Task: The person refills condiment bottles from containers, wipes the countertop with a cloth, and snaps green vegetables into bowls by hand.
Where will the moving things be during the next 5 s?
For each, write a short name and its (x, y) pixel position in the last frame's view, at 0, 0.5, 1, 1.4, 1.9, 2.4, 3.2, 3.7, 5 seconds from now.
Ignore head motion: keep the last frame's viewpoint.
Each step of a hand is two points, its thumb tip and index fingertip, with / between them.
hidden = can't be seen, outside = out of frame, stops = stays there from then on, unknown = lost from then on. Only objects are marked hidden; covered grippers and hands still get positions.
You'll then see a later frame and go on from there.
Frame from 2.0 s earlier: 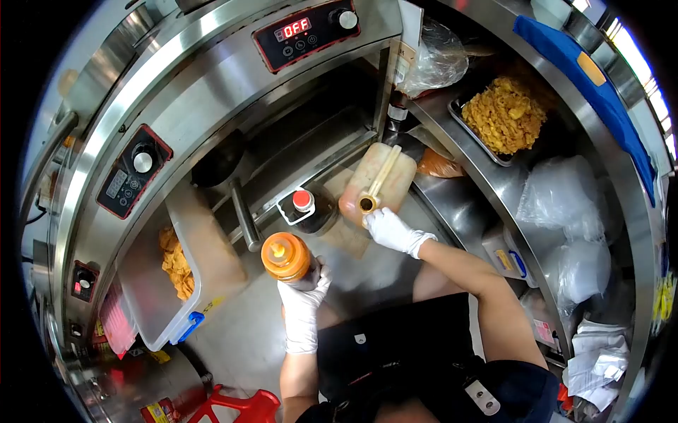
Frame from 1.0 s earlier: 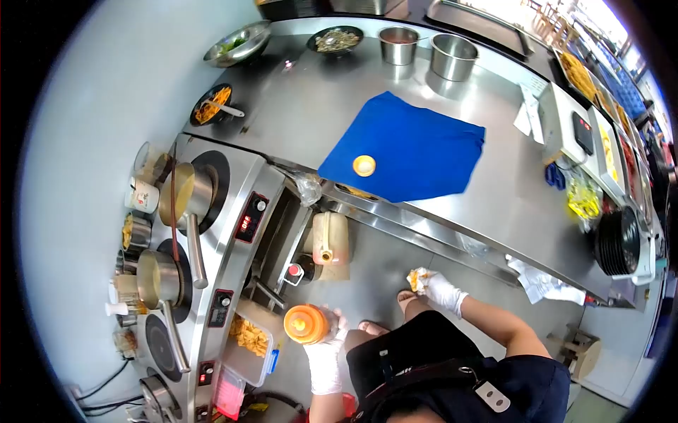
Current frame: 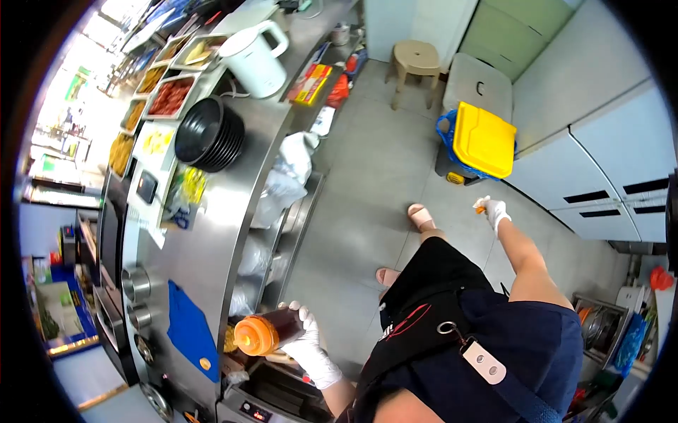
orange-capped squeeze bottle: (269, 330) (346, 241) (360, 257) (309, 345) outside outside outside outside outside
stained crumpled tissue: (481, 205) (489, 172) (478, 155) hidden hidden hidden hidden hidden hidden
small beige jug cap: (206, 363) (206, 363) (206, 363) (206, 363) (206, 363) (203, 364) (290, 361) (296, 355) (300, 357)
left hand: (267, 321)/(279, 306) (346, 230)/(358, 212) (359, 242)/(367, 224) (295, 349)/(303, 334) outside outside outside outside outside/(302, 422)
right hand: (477, 201)/(478, 205) (490, 170)/(494, 172) (488, 151)/(490, 156) (346, 235)/(344, 236) (215, 366)/(206, 360) (208, 371)/(196, 368) (291, 368)/(286, 361) (292, 358)/(291, 354) (290, 360)/(289, 353)

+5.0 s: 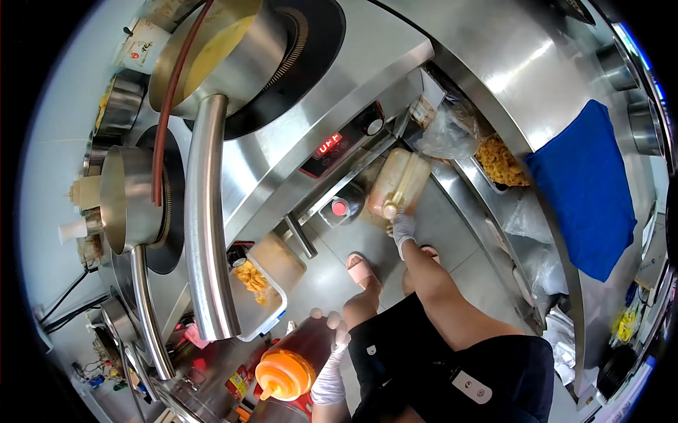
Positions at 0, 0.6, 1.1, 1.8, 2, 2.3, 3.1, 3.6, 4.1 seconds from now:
orange-capped squeeze bottle: (296, 360) (291, 364) (301, 386) (318, 402) (318, 388) (322, 379) (311, 372) (291, 358) (298, 362)
small beige jug cap: (390, 226) (386, 205) hidden hidden hidden (274, 266) (307, 262) (380, 216) (391, 205)
left hand: (292, 328)/(315, 313) (290, 332)/(308, 318) (292, 356)/(308, 346) (306, 393)/(307, 385) (308, 384)/(307, 375) (315, 379)/(312, 371) (304, 366)/(303, 358) (285, 351)/(287, 343) (291, 355)/(293, 347)
right hand: (390, 207)/(400, 207) (385, 217)/(389, 206) (382, 222)/(385, 221) (343, 274)/(343, 267) (327, 276)/(326, 270) (309, 270)/(304, 265) (316, 262)/(312, 259) (384, 224)/(379, 217) (386, 215)/(386, 206)

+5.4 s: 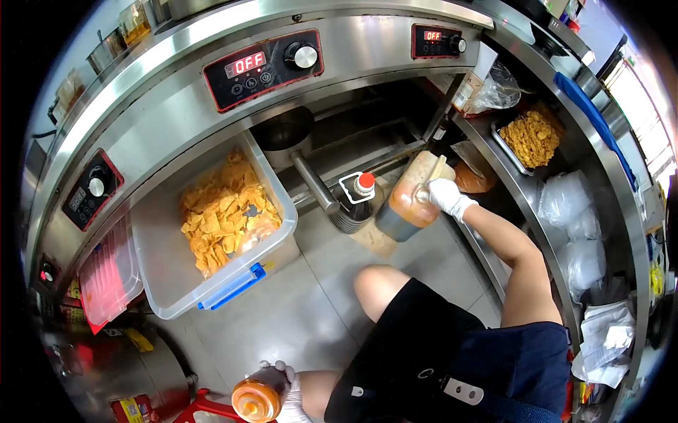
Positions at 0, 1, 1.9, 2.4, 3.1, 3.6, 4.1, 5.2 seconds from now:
orange-capped squeeze bottle: (261, 396) (285, 386) hidden hidden hidden (81, 69) (112, 36) (116, 45)
small beige jug cap: (423, 195) (419, 191) (469, 90) hidden hidden hidden hidden hidden

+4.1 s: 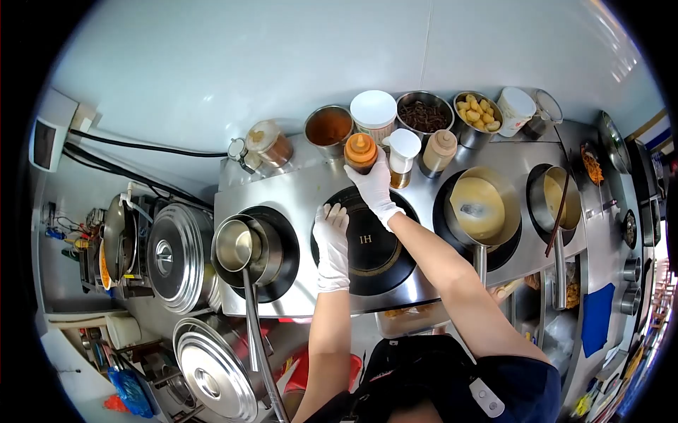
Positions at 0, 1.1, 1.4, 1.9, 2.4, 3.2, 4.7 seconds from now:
translucent beige squeeze bottle: (439, 153) (439, 154) (435, 157) (447, 205) (548, 294) (594, 345) (607, 336)
translucent nozzle cap: (444, 142) (444, 142) (441, 143) (481, 174) (600, 296) (611, 351) (619, 340)
left hand: (316, 208)/(329, 204) (379, 218)/(382, 211) (403, 224)/(402, 218) (412, 231)/(415, 210) (533, 310)/(537, 290) (599, 331)/(596, 332) (608, 324)/(603, 329)
right hand: (345, 166)/(369, 143) (440, 152)/(463, 132) (434, 151)/(450, 145) (480, 177)/(490, 181) (609, 338)/(613, 302) (614, 367)/(621, 349) (623, 348)/(625, 343)

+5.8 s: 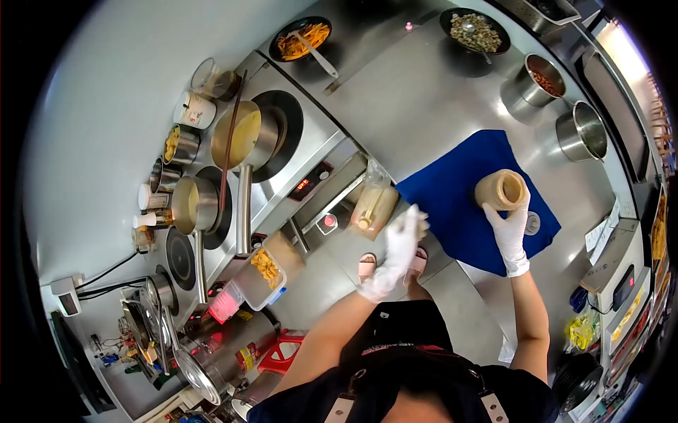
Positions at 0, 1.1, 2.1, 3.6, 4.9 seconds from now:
large dark sauce bottle with white handle: (334, 220) (336, 222) (423, 380) (518, 341) (533, 350)
red bottle cap: (329, 220) hidden (404, 372) (546, 376) (552, 303)
left hand: (412, 208)/(423, 217) (337, 236)/(337, 231) outside (511, 384)/(498, 383) (524, 393)/(516, 389)
right hand: (486, 205)/(513, 177) (394, 283)/(397, 275) (469, 409)/(484, 388) (540, 384)/(553, 378) (543, 298)/(559, 294)

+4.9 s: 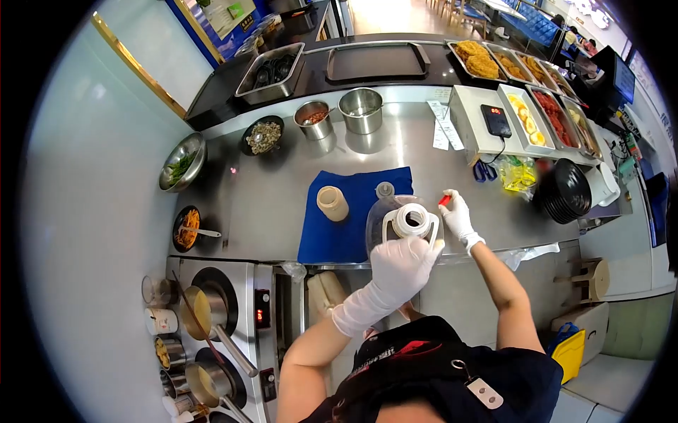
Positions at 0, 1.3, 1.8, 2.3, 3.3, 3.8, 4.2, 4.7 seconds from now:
large dark sauce bottle with white handle: (400, 228) (420, 225) (414, 214) (407, 204) (404, 196) stops
left hand: (437, 247)/(426, 252) (380, 204)/(375, 211) (361, 197)/(359, 205) (350, 193)/(350, 199) (343, 195)/(346, 197) stops
right hand: (439, 206)/(445, 191) (459, 222)/(444, 219) (464, 205)/(451, 201) (468, 182)/(446, 182) (461, 162)/(442, 169) (458, 162)/(441, 168) stops

